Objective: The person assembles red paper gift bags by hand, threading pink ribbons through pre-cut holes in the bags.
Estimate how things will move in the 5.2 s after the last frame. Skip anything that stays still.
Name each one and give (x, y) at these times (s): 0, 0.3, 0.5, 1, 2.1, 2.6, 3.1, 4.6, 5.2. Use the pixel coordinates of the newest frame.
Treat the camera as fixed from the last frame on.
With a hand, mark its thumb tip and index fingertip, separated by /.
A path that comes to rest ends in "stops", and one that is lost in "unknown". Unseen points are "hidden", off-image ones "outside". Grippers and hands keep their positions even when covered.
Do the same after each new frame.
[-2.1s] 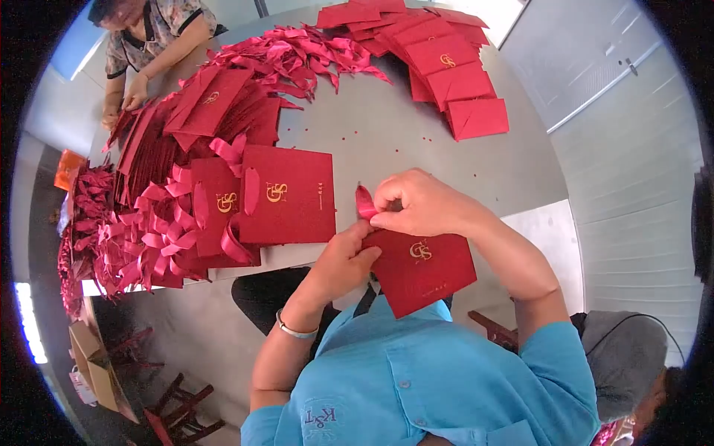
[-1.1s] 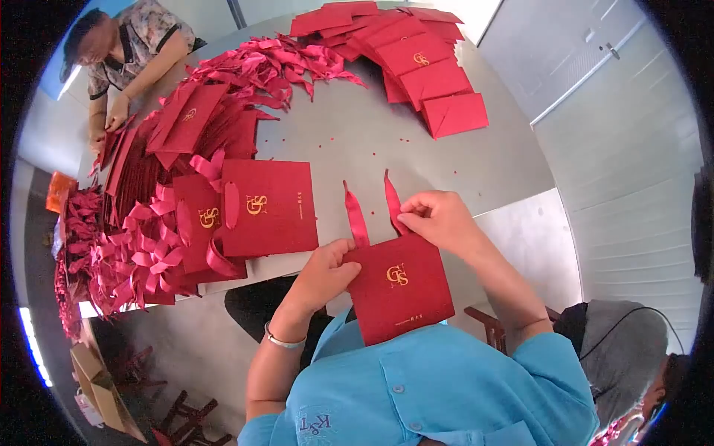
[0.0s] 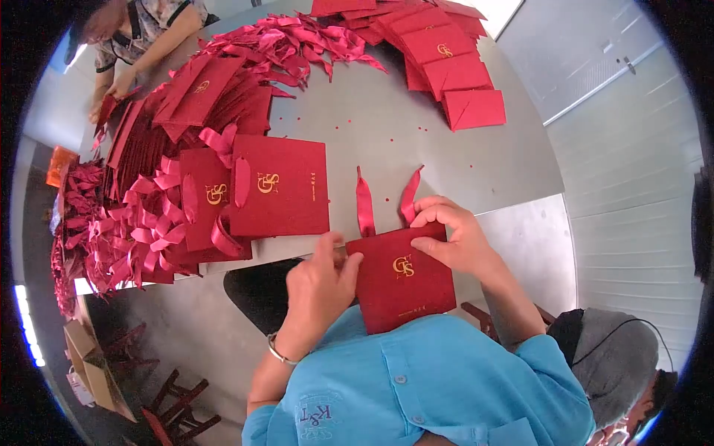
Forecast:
red paper gift bag with gold logo: (404, 278) (402, 285) (406, 282) (403, 279) (389, 277) (379, 281) (372, 282) stops
pink satin ribbon: (409, 203) (398, 202) (403, 201) (402, 199) (391, 195) (378, 199) (368, 200) stops
pink satin ribbon: hidden hidden hidden hidden (433, 157) (417, 172) (400, 179) (396, 178) (393, 203)
left hand: (349, 256)/(341, 240) (386, 241)/(388, 230) (396, 242)/(394, 230) (404, 241)/(398, 231) (385, 228)/(385, 223) (368, 246)/(380, 230) (364, 247)/(368, 220) (372, 251)/(365, 219) (376, 251)/(370, 243)
right hand: (418, 244)/(419, 228) (405, 245)/(407, 232) (411, 235)/(412, 224) (342, 86)/(333, 78) (446, 75)/(434, 68) (399, 213)/(391, 211) (388, 220)/(381, 214) (382, 217)/(379, 212) (393, 238)/(387, 239)

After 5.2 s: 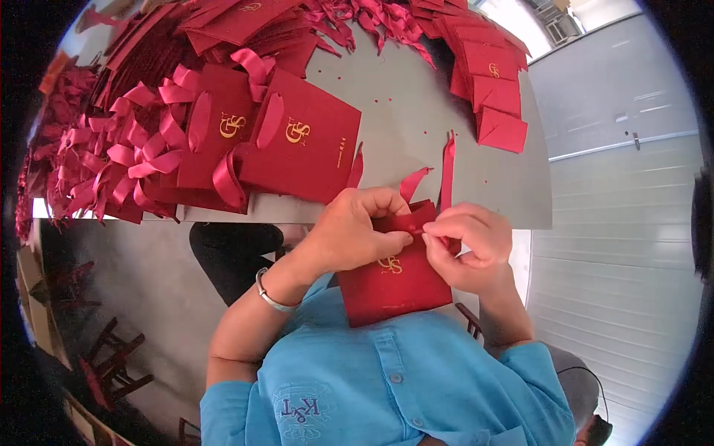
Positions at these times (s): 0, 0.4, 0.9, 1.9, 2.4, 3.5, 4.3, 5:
red paper gift bag with gold logo: (394, 273) (393, 273) (394, 275) (410, 278) (417, 276) (406, 275) stops
pink satin ribbon: (411, 186) (411, 185) (413, 187) (373, 178) (393, 177) (431, 184) (431, 180) (423, 180)
pink satin ribbon: (446, 195) (447, 193) (449, 191) (463, 235) (474, 237) (454, 210) (429, 226) (440, 229)
left hand: (405, 239)/(402, 229) (405, 240)/(409, 228) (404, 235)/(409, 225) (424, 233)/(417, 217) (428, 240)/(421, 223) (421, 234)/(418, 219) stops
right hand: (432, 230)/(434, 230) (433, 232)/(430, 232) (438, 240)/(438, 242) (430, 211)/(415, 208) (440, 232)/(419, 224) (464, 220)/(467, 215) (444, 177)/(450, 177) (445, 223)/(451, 213)

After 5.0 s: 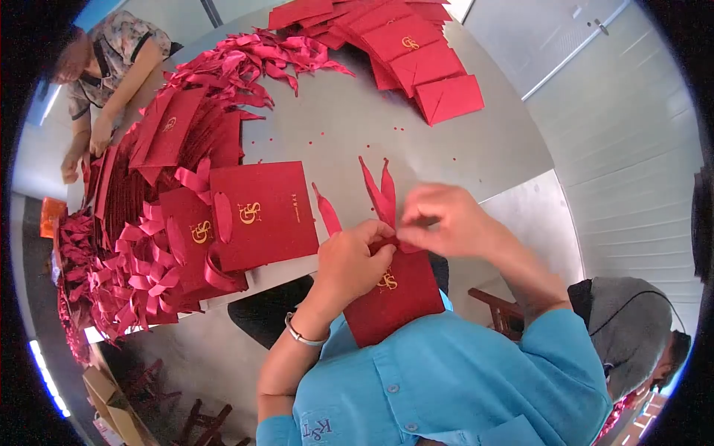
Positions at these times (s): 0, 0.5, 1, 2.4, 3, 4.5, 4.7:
pink satin ribbon: (403, 241) (401, 242) (402, 246) (412, 252) stops
right hand: (407, 232)/(409, 221) (410, 254)/(423, 248) (417, 256)/(428, 254) (387, 178)/(404, 178) (377, 180)/(403, 180) (362, 175)/(370, 167) (361, 175)/(371, 166)

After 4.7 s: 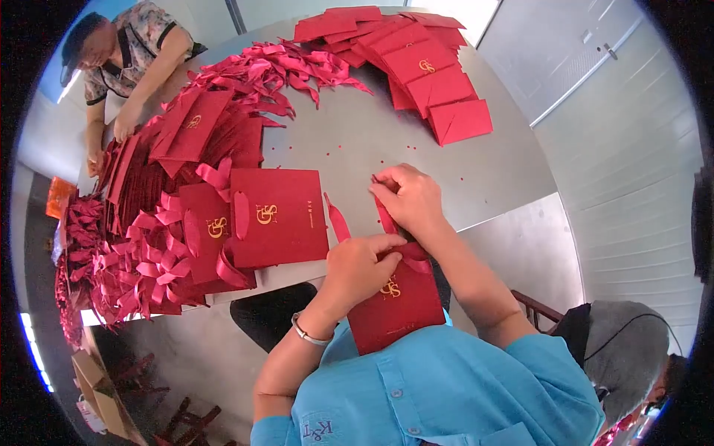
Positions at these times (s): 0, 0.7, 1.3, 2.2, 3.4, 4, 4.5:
red paper gift bag with gold logo: (396, 299) (396, 299) (394, 300) (394, 301) (384, 299) (371, 308) (363, 318)
pink satin ribbon: (385, 214) (387, 211) (387, 212) (386, 211) (379, 214) (363, 233) (354, 243)
pink satin ribbon: (416, 263) (417, 264) (440, 275) (423, 243) (389, 232) (377, 240) (363, 252)
left hand: (399, 256)/(398, 241) (396, 255)/(393, 238) (394, 256)/(393, 238) (396, 251)/(395, 241) (357, 263)/(368, 241) (336, 286)/(342, 266) (331, 295)/(331, 275)
right hand: (375, 187)/(384, 180) (398, 206)/(405, 197) (435, 276)/(436, 271) (438, 233)/(427, 223) (393, 252)/(393, 248) (385, 265)/(384, 259) (373, 271)/(371, 269)

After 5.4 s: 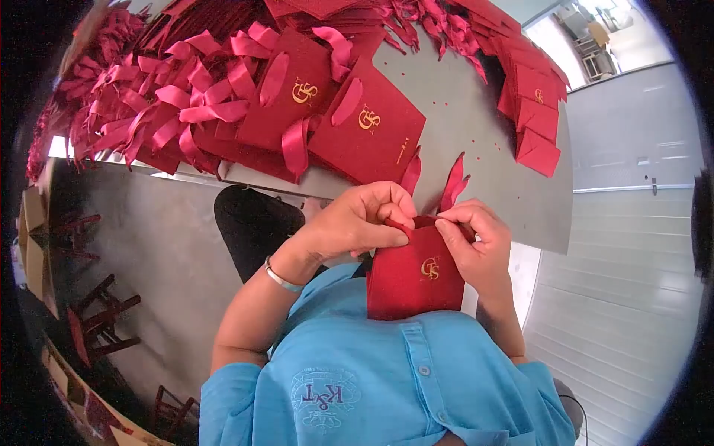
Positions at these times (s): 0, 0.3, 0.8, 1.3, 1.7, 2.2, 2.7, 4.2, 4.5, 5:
red paper gift bag with gold logo: (416, 271) (416, 269) (410, 270) (407, 270) (404, 270) (405, 270) (403, 269) (438, 276) (436, 274) (452, 277)
pink satin ribbon: (450, 186) (445, 188) (441, 189) (438, 188) (435, 187) (437, 185) (435, 184) (470, 224) (477, 166) (477, 220)
pink satin ribbon: (448, 201) (451, 202) (446, 207) (442, 207) (437, 204) (438, 203) (437, 202) (470, 284) (470, 281) (444, 268)
left hand: (401, 245)/(409, 214) (406, 235)/(407, 223) (395, 228)/(404, 224) (393, 231)/(402, 227) (395, 231)/(403, 225) (394, 230)/(403, 223) (395, 229)/(403, 223) (406, 249)/(403, 228) (406, 245)/(403, 228) (422, 258)/(422, 246)
right hand: (442, 222)/(448, 219) (448, 220)/(452, 219) (431, 237)/(432, 235) (419, 241)/(419, 237) (423, 241)/(423, 242) (416, 241)/(418, 239) (417, 239)/(419, 239) (427, 244)/(404, 227) (422, 243)/(403, 227) (430, 172)/(433, 158)

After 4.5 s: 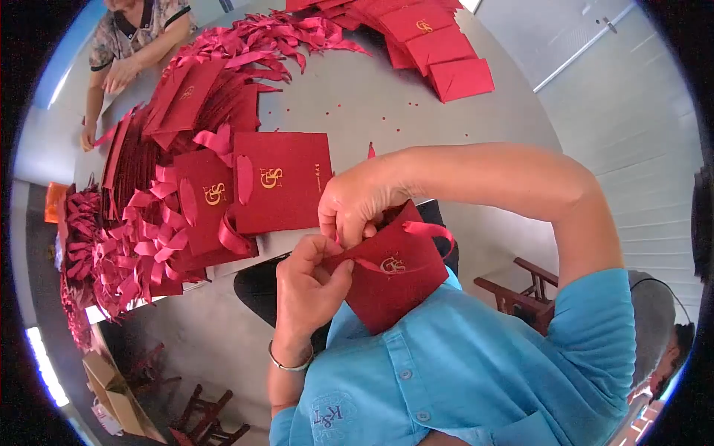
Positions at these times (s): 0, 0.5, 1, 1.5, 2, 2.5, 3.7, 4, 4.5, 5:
red paper gift bag with gold logo: (390, 271) (397, 269) (392, 266) (393, 271) (397, 270) (399, 267) (403, 267) (412, 265) (406, 262) (400, 252)
pink satin ribbon: (371, 153) (394, 204) (384, 197) (384, 166) (390, 159) (341, 201) (347, 195) (415, 171) (411, 181) (412, 181)
pink satin ribbon: (430, 259) (397, 260) (380, 235) (362, 229) (356, 225) (383, 231) (371, 217) (402, 221) (391, 219) (395, 219)
left hand: (348, 261)/(335, 250) (357, 269)/(350, 259) (347, 254)/(342, 240) (351, 243)/(350, 234) (359, 253)/(356, 236) (356, 245)/(354, 242) (368, 243)/(357, 232) (375, 245)/(364, 233) (364, 243)/(352, 222) (350, 253)/(334, 221)
right hand: (356, 254)/(339, 247) (332, 189)/(327, 175) (356, 155)/(359, 146) (380, 242)/(374, 234) (372, 232)/(374, 228) (374, 207)/(376, 204) (378, 196)/(385, 181) (436, 210)/(440, 209) (418, 201)/(404, 193) (431, 188)/(425, 188)

